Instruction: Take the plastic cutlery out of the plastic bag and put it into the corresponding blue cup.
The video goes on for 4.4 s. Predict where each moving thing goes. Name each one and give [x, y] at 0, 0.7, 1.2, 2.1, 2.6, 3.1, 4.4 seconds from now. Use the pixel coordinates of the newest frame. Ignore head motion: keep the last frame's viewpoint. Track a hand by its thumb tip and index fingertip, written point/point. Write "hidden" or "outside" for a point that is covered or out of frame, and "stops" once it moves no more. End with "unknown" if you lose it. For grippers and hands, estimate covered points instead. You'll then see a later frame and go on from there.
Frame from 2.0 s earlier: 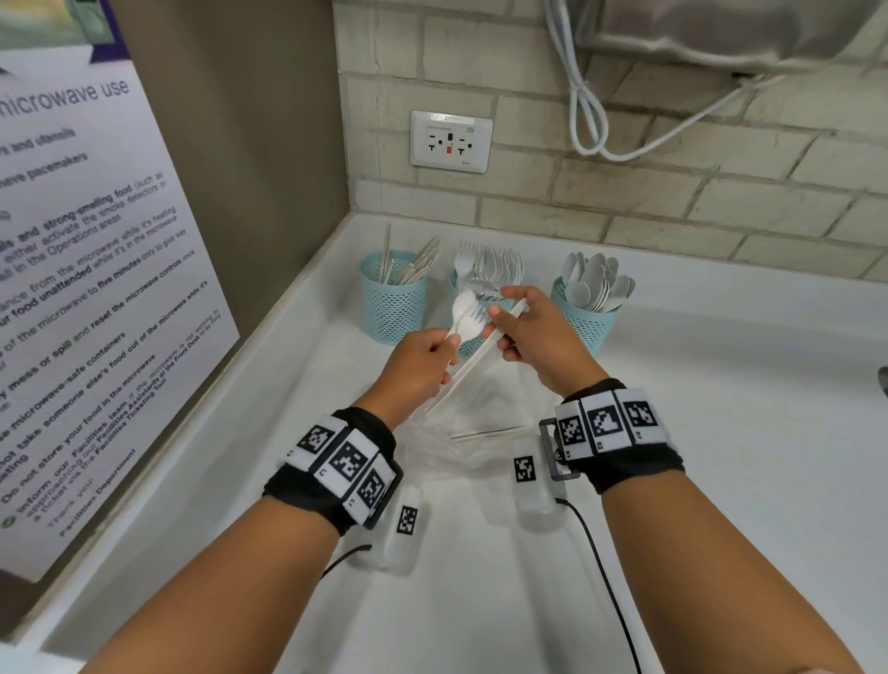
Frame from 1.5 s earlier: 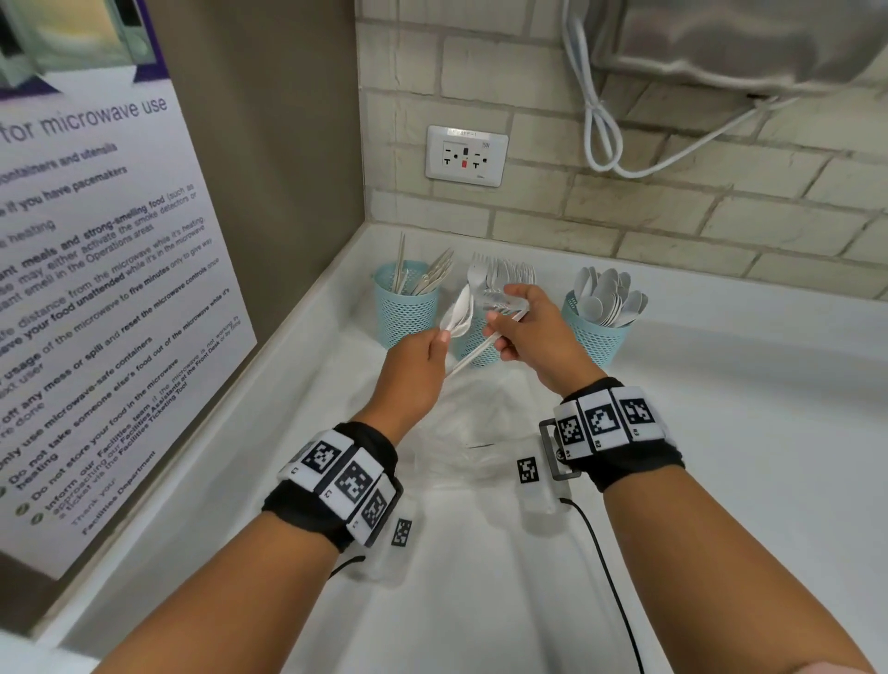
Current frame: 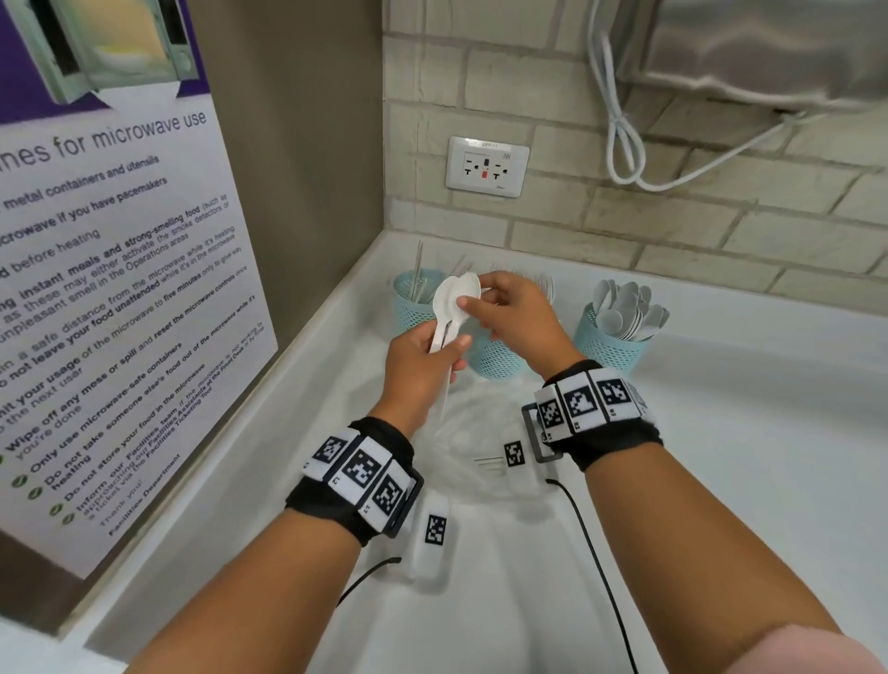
white plastic fork: hidden [489, 349] [508, 359] [517, 299] hidden hidden hidden
white plastic spoons: [450, 314] [484, 338] [501, 342] [466, 327] [469, 323] [498, 341] hidden
left hand: [465, 333]/[465, 326] [470, 338]/[494, 345] [492, 342]/[493, 365] [458, 345]/[472, 344] [469, 344]/[479, 341] [486, 333]/[509, 338] [444, 406]/[460, 400]
right hand: [461, 298]/[466, 289] [500, 334]/[496, 301] [516, 329]/[518, 336] [534, 267]/[522, 264] [513, 285]/[509, 270] [518, 307]/[512, 292] [618, 291]/[612, 292]

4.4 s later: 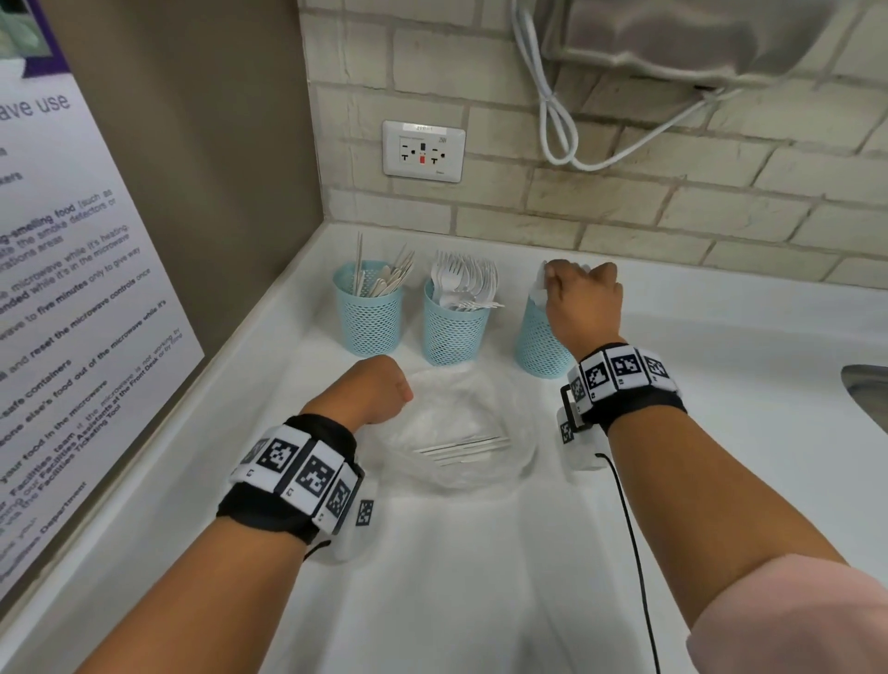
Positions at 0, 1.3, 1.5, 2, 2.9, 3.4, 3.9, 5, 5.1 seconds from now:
bunch of white plastic knives: [462, 447] [462, 447] [462, 447] [466, 444] [447, 373] [446, 375] [435, 374] [385, 261] [379, 278]
left hand: [392, 400]/[409, 393] [445, 449]/[445, 440] [442, 443]/[441, 440] [452, 447]/[439, 437] [466, 359]/[474, 356] [459, 366]/[469, 359] [444, 343]/[467, 360] [325, 401]/[364, 392] [318, 403]/[359, 386]
right hand: [558, 272]/[553, 274] [497, 459]/[492, 371] [497, 457]/[494, 373] [500, 453]/[495, 383] [456, 335]/[466, 317] [458, 341]/[465, 319] [445, 340]/[453, 316] [406, 228]/[394, 228] [401, 247]/[385, 244]

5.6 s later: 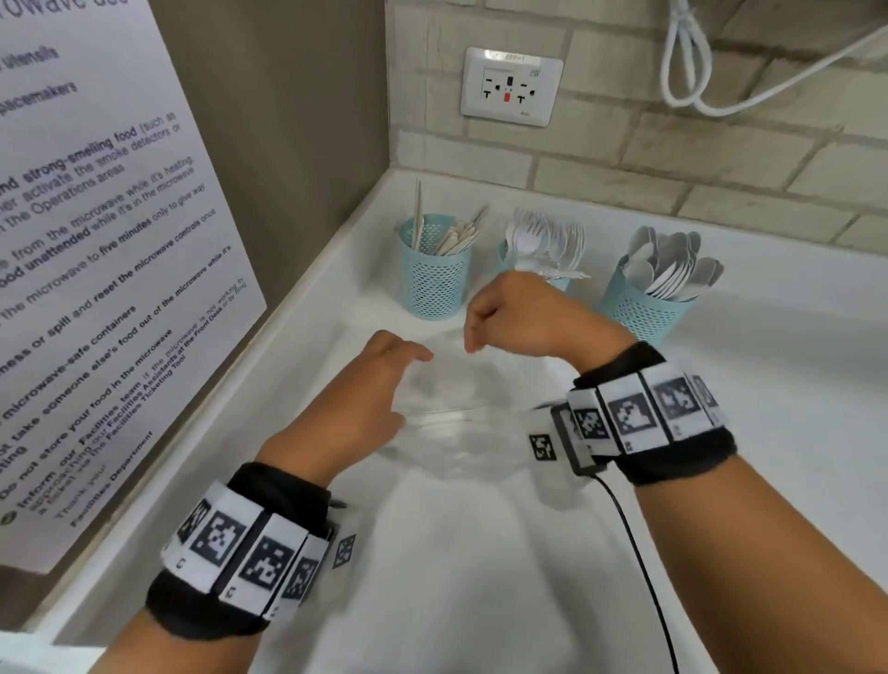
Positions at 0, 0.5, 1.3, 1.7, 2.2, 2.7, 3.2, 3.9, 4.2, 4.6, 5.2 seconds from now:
clear plastic bag: [462, 413] [483, 428] stops
white plastic knife: [444, 418] [456, 401] [474, 373] [482, 330] [482, 348] [495, 273] [472, 196] hidden hidden hidden hidden
white plastic knife: hidden hidden hidden hidden [491, 347] [495, 277] [477, 213] hidden hidden hidden hidden
blue mesh cup of knives: [434, 272] [434, 272] [434, 272] [434, 272] [434, 272] [434, 272] [439, 268] [423, 270] [416, 267] [420, 278] [418, 263]
left hand: [400, 414]/[433, 351] [438, 415]/[453, 374] [454, 389]/[459, 399] [472, 354]/[484, 349] [480, 359]/[488, 360] [462, 307]/[486, 315] [472, 276]/[379, 217] [426, 253]/[413, 244] [405, 238]/[422, 251] [445, 279]/[415, 247] [454, 277]/[408, 241]
right hand: [474, 326]/[464, 342] [501, 468]/[480, 368] [532, 464]/[521, 388] [510, 394]/[508, 347] [488, 328]/[490, 333] [498, 248]/[513, 224] [505, 143]/[520, 92] [416, 258]/[478, 196] [387, 245]/[466, 173] [378, 240]/[437, 144] [388, 214]/[453, 150]

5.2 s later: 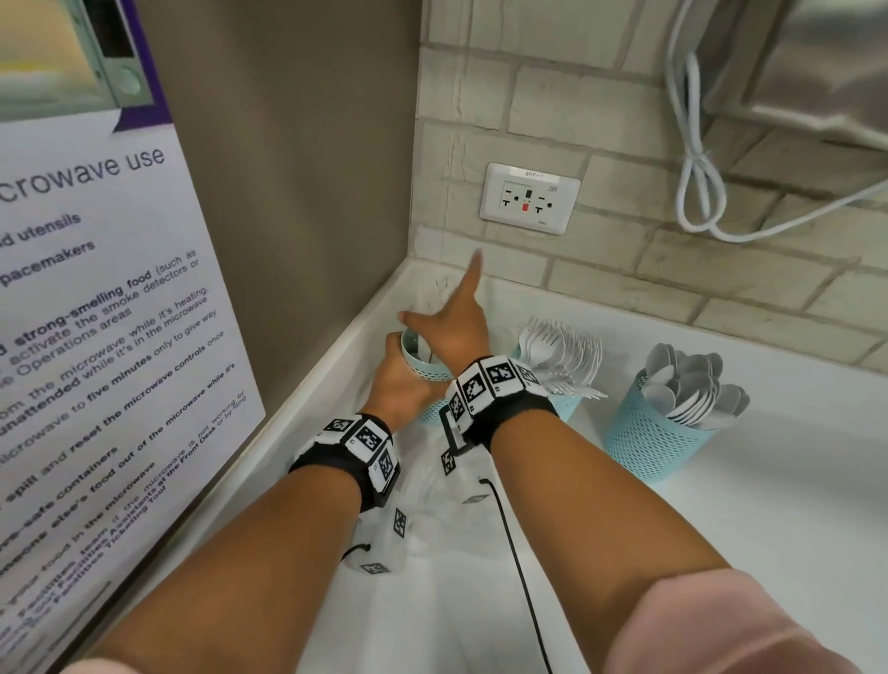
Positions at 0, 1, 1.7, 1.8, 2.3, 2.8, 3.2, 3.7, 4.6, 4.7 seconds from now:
blue mesh cup of knives: [427, 366] [427, 370] [428, 371] [427, 370] [430, 370] [438, 374] [444, 381] stops
blue mesh cup of forks: [561, 399] [561, 399] [561, 399] [561, 399] [561, 399] [561, 399] [561, 399] [545, 395] [533, 388] [533, 389]
left hand: [464, 379]/[419, 335] [462, 380]/[419, 336] [461, 385]/[417, 336] [463, 384]/[418, 335] [463, 385]/[419, 338] [465, 394]/[418, 342] [481, 412]/[455, 398] [545, 388]/[504, 357] [570, 381]/[529, 360] [541, 348]/[549, 357]
right hand: [401, 313]/[470, 254] [402, 316]/[432, 270] [409, 311]/[477, 255] [402, 314]/[467, 257] [426, 304]/[481, 255] [454, 286]/[511, 242] [569, 337]/[626, 309] [516, 388]/[609, 350] [517, 330]/[598, 280] [496, 352]/[581, 273]

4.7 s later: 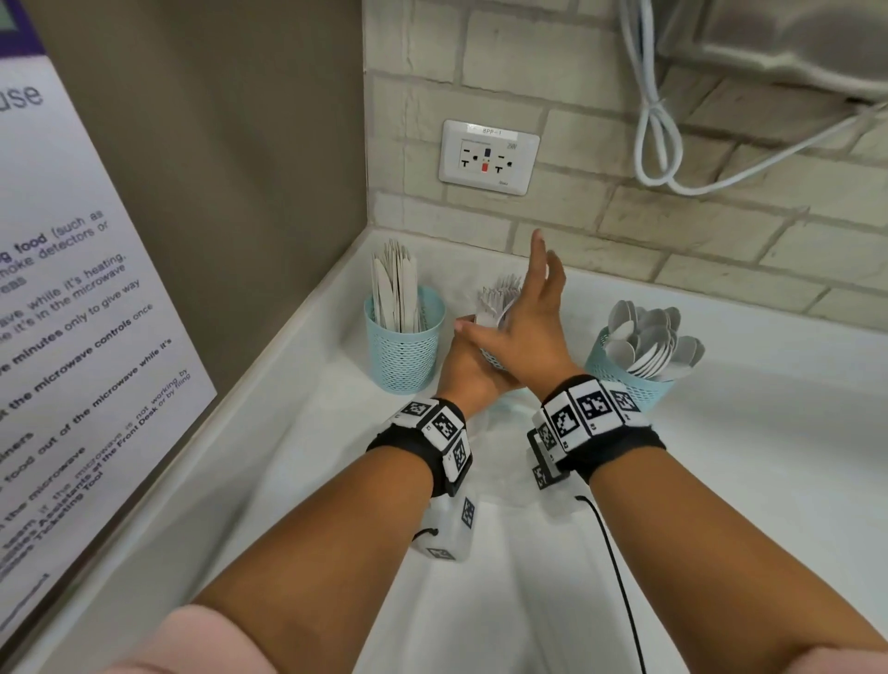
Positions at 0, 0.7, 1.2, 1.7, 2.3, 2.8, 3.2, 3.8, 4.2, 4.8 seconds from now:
blue mesh cup of forks: [497, 352] [497, 350] [502, 350] [501, 353] [499, 350] [507, 351] [517, 351] [505, 360] stops
blue mesh cup of spoons: [629, 384] [629, 384] [629, 384] [629, 384] [629, 384] [629, 384] [629, 384] [623, 383] [608, 381] [609, 383]
left hand: [505, 311]/[514, 320] [528, 341]/[489, 310] [534, 376]/[487, 322] [529, 373]/[484, 322] [532, 378]/[484, 322] [530, 377]/[482, 323] [548, 387]/[488, 336] [649, 413]/[589, 341] [624, 385]/[581, 346] [629, 397]/[581, 351]
right hand: [460, 317]/[541, 232] [451, 307]/[503, 237] [515, 278]/[526, 232] [472, 288]/[486, 277] [490, 277]/[495, 285] [488, 267]/[501, 262] [640, 238]/[710, 219] [587, 325]/[619, 311] [572, 309]/[607, 274] [586, 307]/[603, 264]

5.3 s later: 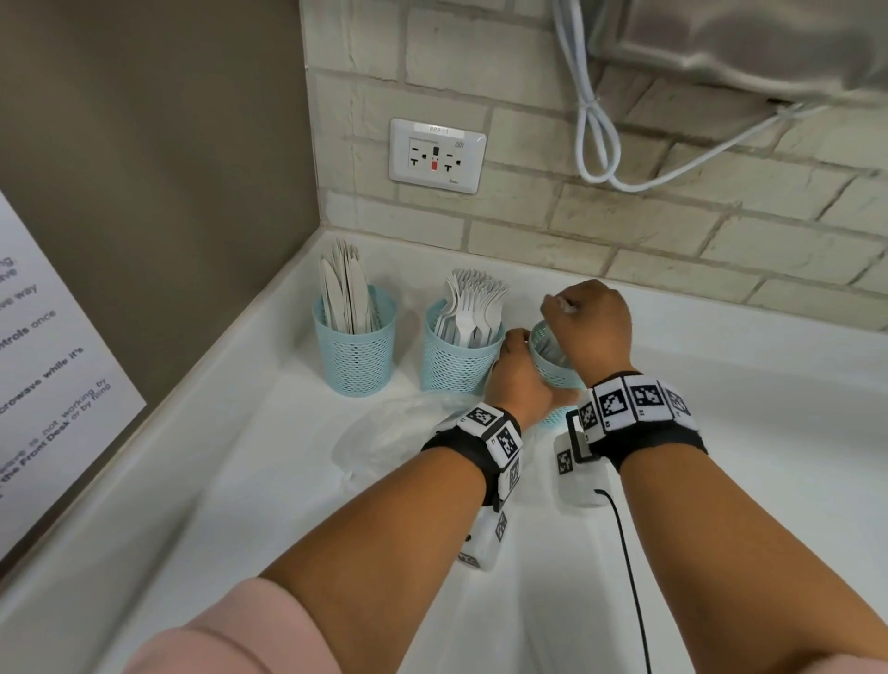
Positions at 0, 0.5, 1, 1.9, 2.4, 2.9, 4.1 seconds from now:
clear plastic bag: [393, 438] [393, 438] [393, 438] [393, 438] [393, 438] [393, 438] [438, 407]
left hand: [575, 389]/[528, 346] [577, 391]/[529, 343] [582, 395]/[531, 340] [581, 396]/[527, 342] [534, 374]/[509, 376] [387, 376]/[335, 385] [443, 385]/[421, 425]
right hand: [544, 298]/[552, 322] [542, 299]/[550, 316] [572, 294]/[563, 267] [527, 301]/[558, 267] [617, 256]/[598, 277] [439, 399]/[481, 400] [493, 381]/[444, 412]

